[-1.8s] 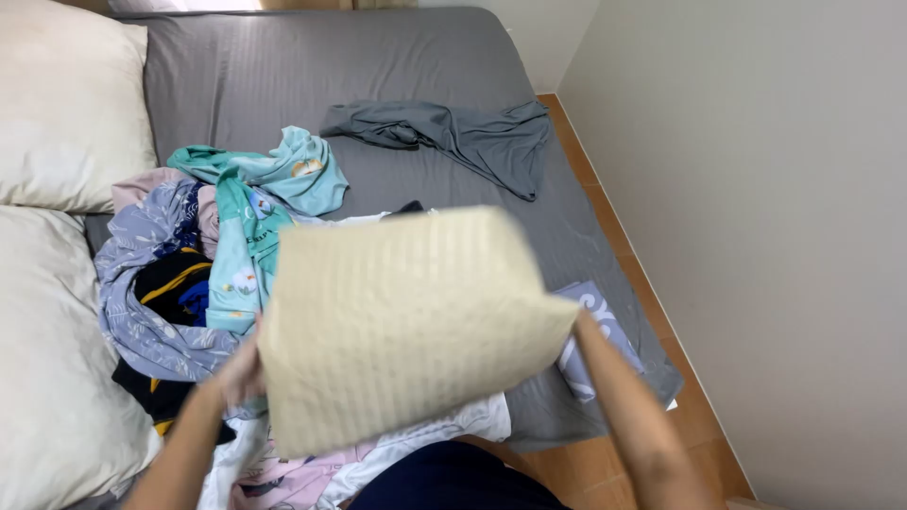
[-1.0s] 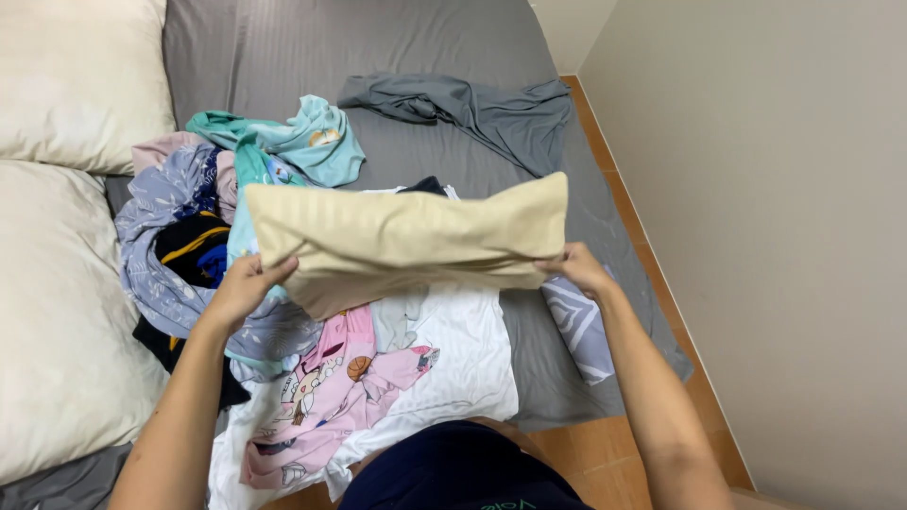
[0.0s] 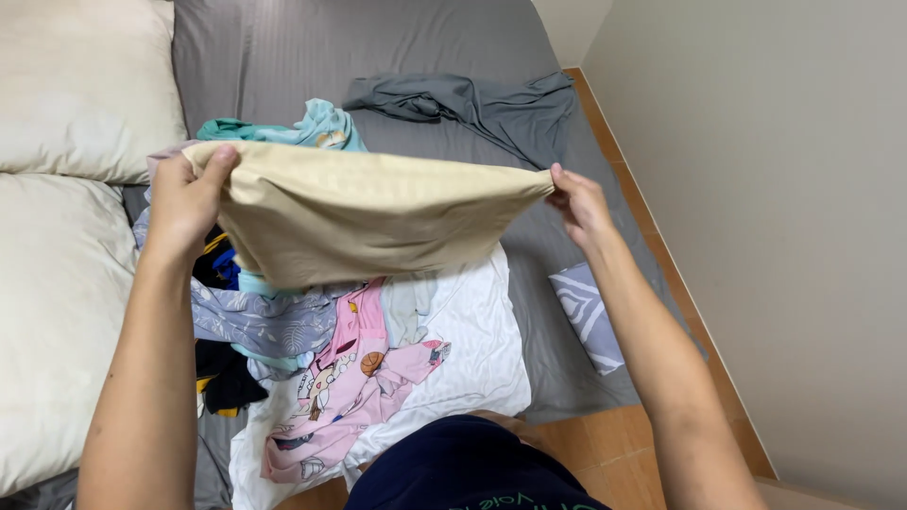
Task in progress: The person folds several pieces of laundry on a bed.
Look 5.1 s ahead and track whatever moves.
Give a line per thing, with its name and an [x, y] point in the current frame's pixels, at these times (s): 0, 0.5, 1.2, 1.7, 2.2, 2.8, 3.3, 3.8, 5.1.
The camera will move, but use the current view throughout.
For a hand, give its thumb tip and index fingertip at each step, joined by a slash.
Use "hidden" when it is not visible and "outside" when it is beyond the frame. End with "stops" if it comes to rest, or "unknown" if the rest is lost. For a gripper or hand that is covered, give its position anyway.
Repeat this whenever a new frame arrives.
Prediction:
beige striped pillowcase: [371, 213] [373, 208] [432, 167] [436, 197] [445, 273] [444, 284] [467, 317] [480, 248] [447, 309]
left hand: [230, 152]/[242, 156] [238, 133]/[240, 103] [220, 124]/[228, 118] [211, 143]/[187, 128] [291, 183]/[280, 178] [466, 300]/[462, 287] [450, 297]/[442, 257] [435, 191]/[442, 181] [421, 322]/[417, 313]
right hand: [550, 165]/[543, 176] [541, 198]/[535, 198] [664, 107]/[666, 96] [688, 147]/[689, 143] [615, 199]/[615, 193] [472, 305]/[476, 287] [497, 301]/[498, 291] [599, 233]/[597, 220] [494, 326]/[495, 323]

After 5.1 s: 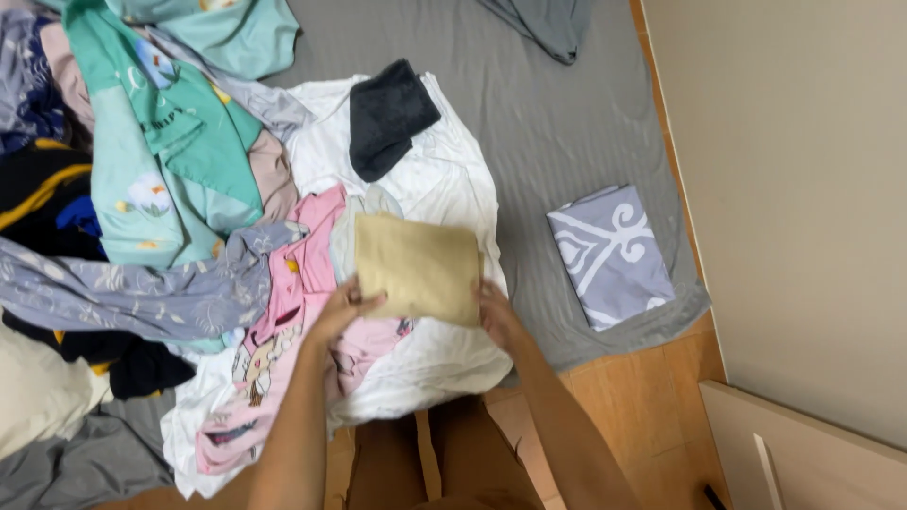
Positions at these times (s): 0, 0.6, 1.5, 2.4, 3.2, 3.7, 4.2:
beige striped pillowcase: [417, 269] [418, 303] [409, 334] [420, 344] [409, 335] [410, 334] [400, 341]
left hand: [384, 297]/[378, 277] [387, 329]/[371, 332] [371, 330]/[382, 311] [408, 342]/[399, 311] [392, 277]/[370, 268] [374, 280]/[363, 240] [363, 288]/[356, 275]
right hand: [473, 290]/[473, 279] [450, 355]/[450, 343] [465, 302]/[481, 287] [480, 337]/[485, 332] [425, 365]/[447, 355] [412, 280]/[423, 258] [420, 340]/[412, 331]

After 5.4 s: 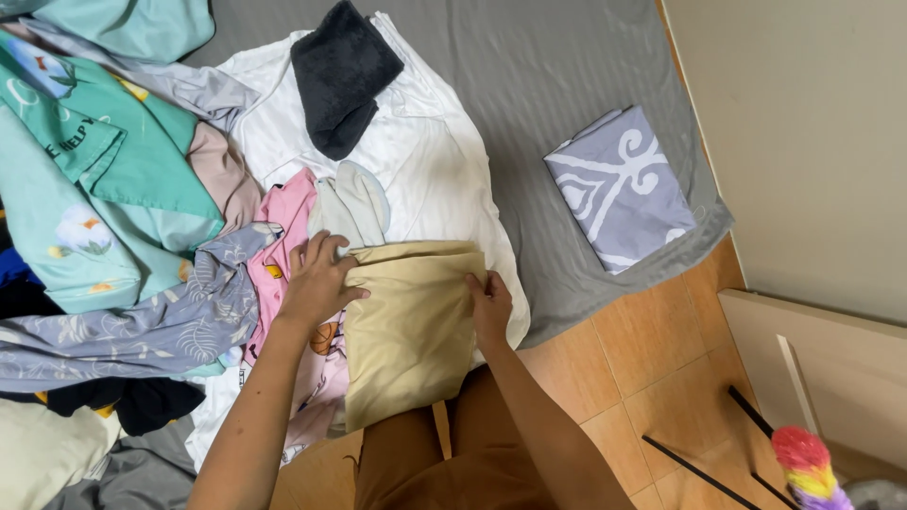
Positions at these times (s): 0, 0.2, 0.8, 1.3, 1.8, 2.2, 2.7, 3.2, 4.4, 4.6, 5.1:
beige striped pillowcase: [408, 329] [408, 331] [435, 337] [578, 383] outside [527, 488] outside outside [455, 349] [493, 336] [402, 370]
left hand: [364, 300]/[356, 270] [368, 292]/[354, 266] [386, 334]/[372, 317] [446, 462]/[432, 452] outside outside outside outside [251, 380]/[228, 353] [252, 371]/[223, 352] outside
right hand: [464, 274]/[468, 276] [455, 260]/[471, 254] [538, 288]/[535, 273] [680, 372]/[750, 283] [659, 409]/[676, 390] [711, 355]/[725, 371] outside [418, 417]/[434, 432] [768, 299]/[764, 291] outside [862, 155]/outside

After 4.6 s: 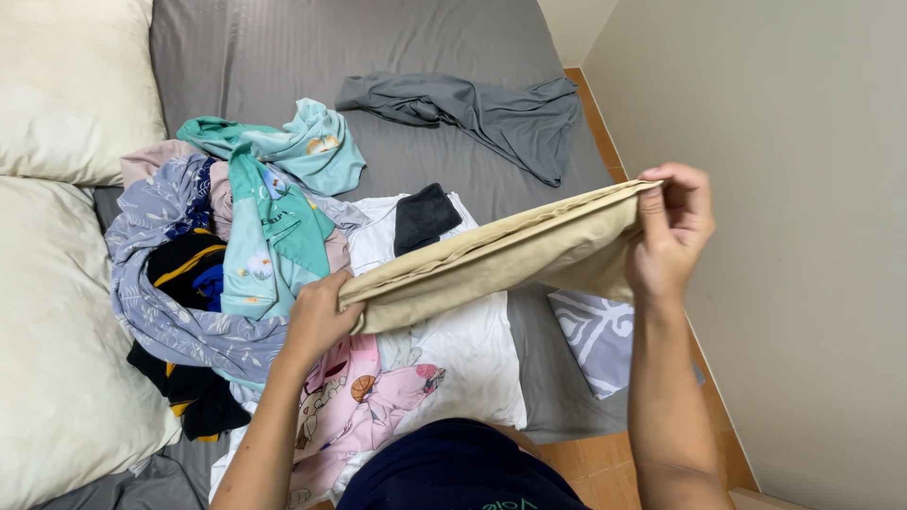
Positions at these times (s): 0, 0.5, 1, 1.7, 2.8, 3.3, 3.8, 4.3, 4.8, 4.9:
beige striped pillowcase: [499, 259] [455, 249] [485, 257] [471, 244] [489, 393] [519, 364] [551, 303] [614, 151] [476, 355] [496, 322]
left hand: [360, 303]/[349, 288] [284, 232]/[278, 221] [327, 265]/[323, 241] [298, 210]/[290, 197] [384, 185]/[375, 172] [568, 284]/[570, 255] [475, 301]/[492, 280] [535, 133]/[576, 113] [427, 310]/[450, 305] [451, 284]/[460, 270]
right hand: [650, 179]/[656, 175] [651, 178]/[665, 170] [682, 208]/[678, 202] [690, 202]/[696, 201] outside [583, 299]/[574, 254] [589, 272]/[604, 257] [717, 181]/[725, 141] [528, 360]/[523, 352] [547, 329]/[546, 310]

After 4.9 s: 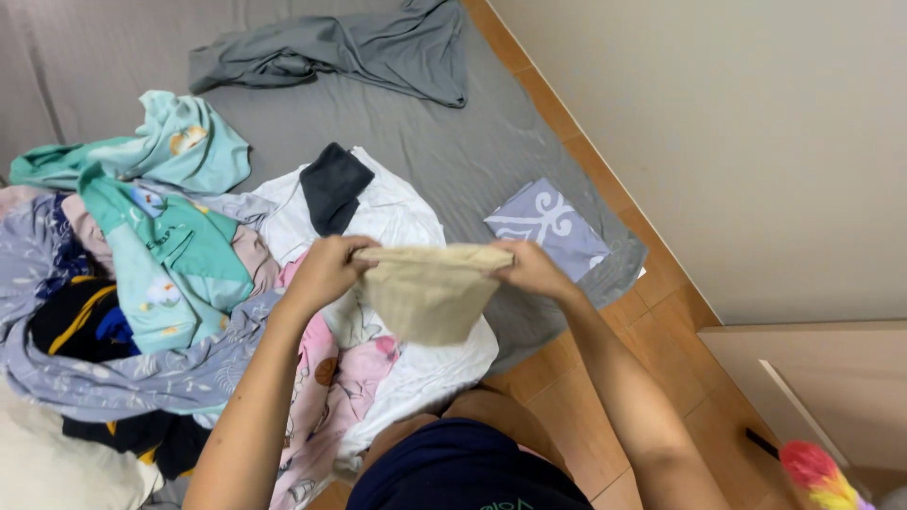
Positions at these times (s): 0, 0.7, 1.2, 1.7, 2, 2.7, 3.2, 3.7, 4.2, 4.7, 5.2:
beige striped pillowcase: [432, 288] [446, 240] [419, 249] [399, 295] [394, 292] [408, 315] [405, 292] [402, 296] [399, 286] [471, 281] [529, 293]
left hand: [372, 265]/[377, 247] [354, 278]/[341, 265] [400, 321]/[390, 272] [395, 370]/[410, 343] [414, 355]/[425, 336] [387, 346]/[387, 353] [370, 310]/[368, 311] [364, 315]/[363, 320] [372, 316]/[353, 319] [432, 325]/[428, 321] [490, 273]/[489, 276]
right hand: [485, 276]/[480, 256] [514, 160]/[502, 155] [445, 299]/[427, 296] [456, 356]/[450, 341] [422, 361]/[423, 324] [471, 320]/[466, 312] [452, 285]/[451, 286] [446, 287]/[449, 289] [404, 302]/[417, 283] [489, 280]/[478, 287] [571, 304]/[565, 302]

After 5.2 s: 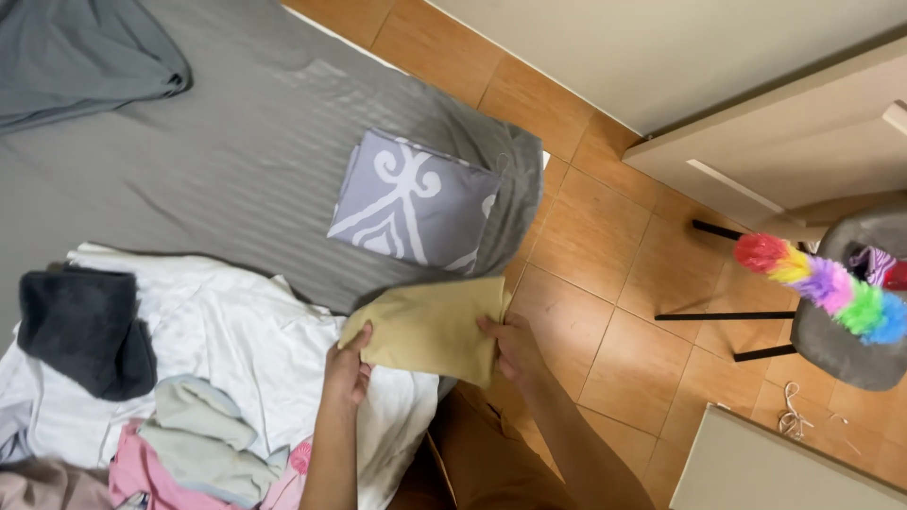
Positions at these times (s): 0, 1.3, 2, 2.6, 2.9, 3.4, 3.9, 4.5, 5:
beige striped pillowcase: [425, 329] [422, 205] [392, 214] stops
left hand: [367, 326]/[371, 321] [385, 229]/[351, 210] [376, 242]/[349, 212] [318, 387]/[282, 376] [277, 453]/[237, 449] [296, 473]/[239, 468] [267, 504]/[227, 492] outside outside
right hand: [479, 315]/[472, 310] [476, 211]/[494, 203] [409, 227]/[426, 190] outside outside outside outside [214, 456]/[223, 452] [305, 399]/[317, 397]

